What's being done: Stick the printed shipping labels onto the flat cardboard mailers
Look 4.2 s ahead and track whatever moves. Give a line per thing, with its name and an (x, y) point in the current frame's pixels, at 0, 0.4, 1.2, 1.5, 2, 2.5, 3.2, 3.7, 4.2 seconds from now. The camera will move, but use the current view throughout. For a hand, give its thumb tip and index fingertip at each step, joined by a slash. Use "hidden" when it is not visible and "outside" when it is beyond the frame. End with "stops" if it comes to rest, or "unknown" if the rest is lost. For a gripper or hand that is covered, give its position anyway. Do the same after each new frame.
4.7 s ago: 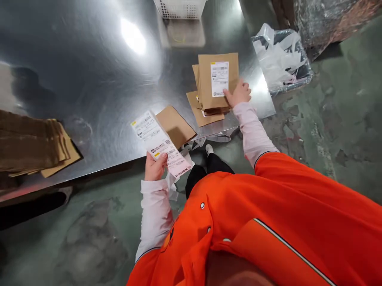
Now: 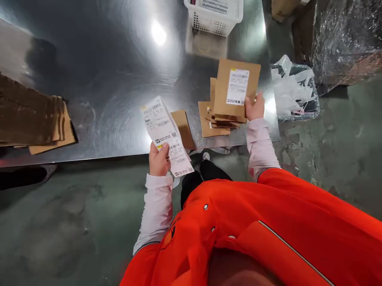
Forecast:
shipping label strip: (166, 137) (182, 156) (180, 151) (185, 168) (169, 135) (142, 138) (181, 169) (178, 147) hidden
flat cardboard mailer: (181, 129) (181, 129) (181, 129) (181, 129) (177, 130) (240, 90) (237, 96) stops
left hand: (169, 143)/(165, 138) (181, 156)/(179, 152) (182, 159)/(183, 162) (183, 175)/(183, 178) (166, 136)/(164, 135) (144, 153)/(146, 150) (179, 161)/(178, 165) (175, 154)/(178, 159) unknown
right hand: (240, 97)/(242, 88) (178, 158)/(180, 151) (170, 117)/(173, 111) (167, 135)/(162, 122) (185, 135)/(188, 127) (237, 101)/(247, 95) (177, 158)/(177, 156) (172, 123)/(174, 121) (172, 116)/(174, 114)

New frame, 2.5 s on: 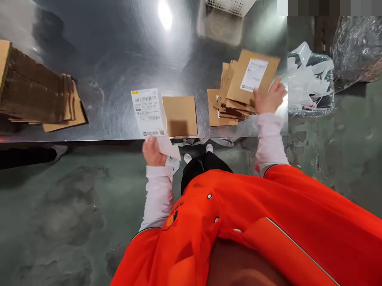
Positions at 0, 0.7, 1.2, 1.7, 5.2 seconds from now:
shipping label strip: (152, 121) (187, 155) (185, 134) hidden hidden
flat cardboard mailer: (180, 116) (180, 116) (180, 116) (180, 116) (199, 111)
stack of labeled cardboard mailers: (235, 97) (235, 97) (235, 97) (235, 97) (201, 115)
left hand: (154, 136)/(155, 133) (185, 147)/(185, 151) (181, 141)/(184, 146) unknown
right hand: (250, 89)/(260, 83) (184, 145)/(184, 142) (180, 109)/(182, 108) (180, 102)/(182, 101) (206, 103)/(208, 101)

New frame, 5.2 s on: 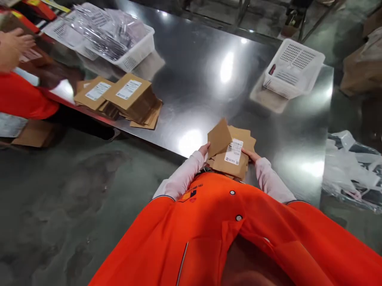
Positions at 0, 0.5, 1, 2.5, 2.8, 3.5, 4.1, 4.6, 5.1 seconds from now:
shipping label strip: hidden (154, 176) (150, 177) (257, 237) (303, 262) (288, 169) (281, 178) stops
flat cardboard mailer: (233, 153) hidden hidden (157, 108) stops
blank cardboard mailer: hidden (156, 150) (150, 151) (257, 174) (264, 151) (297, 67) (291, 75) (293, 84) (287, 84)
stack of labeled cardboard mailers: (233, 156) hidden hidden (156, 110) stops

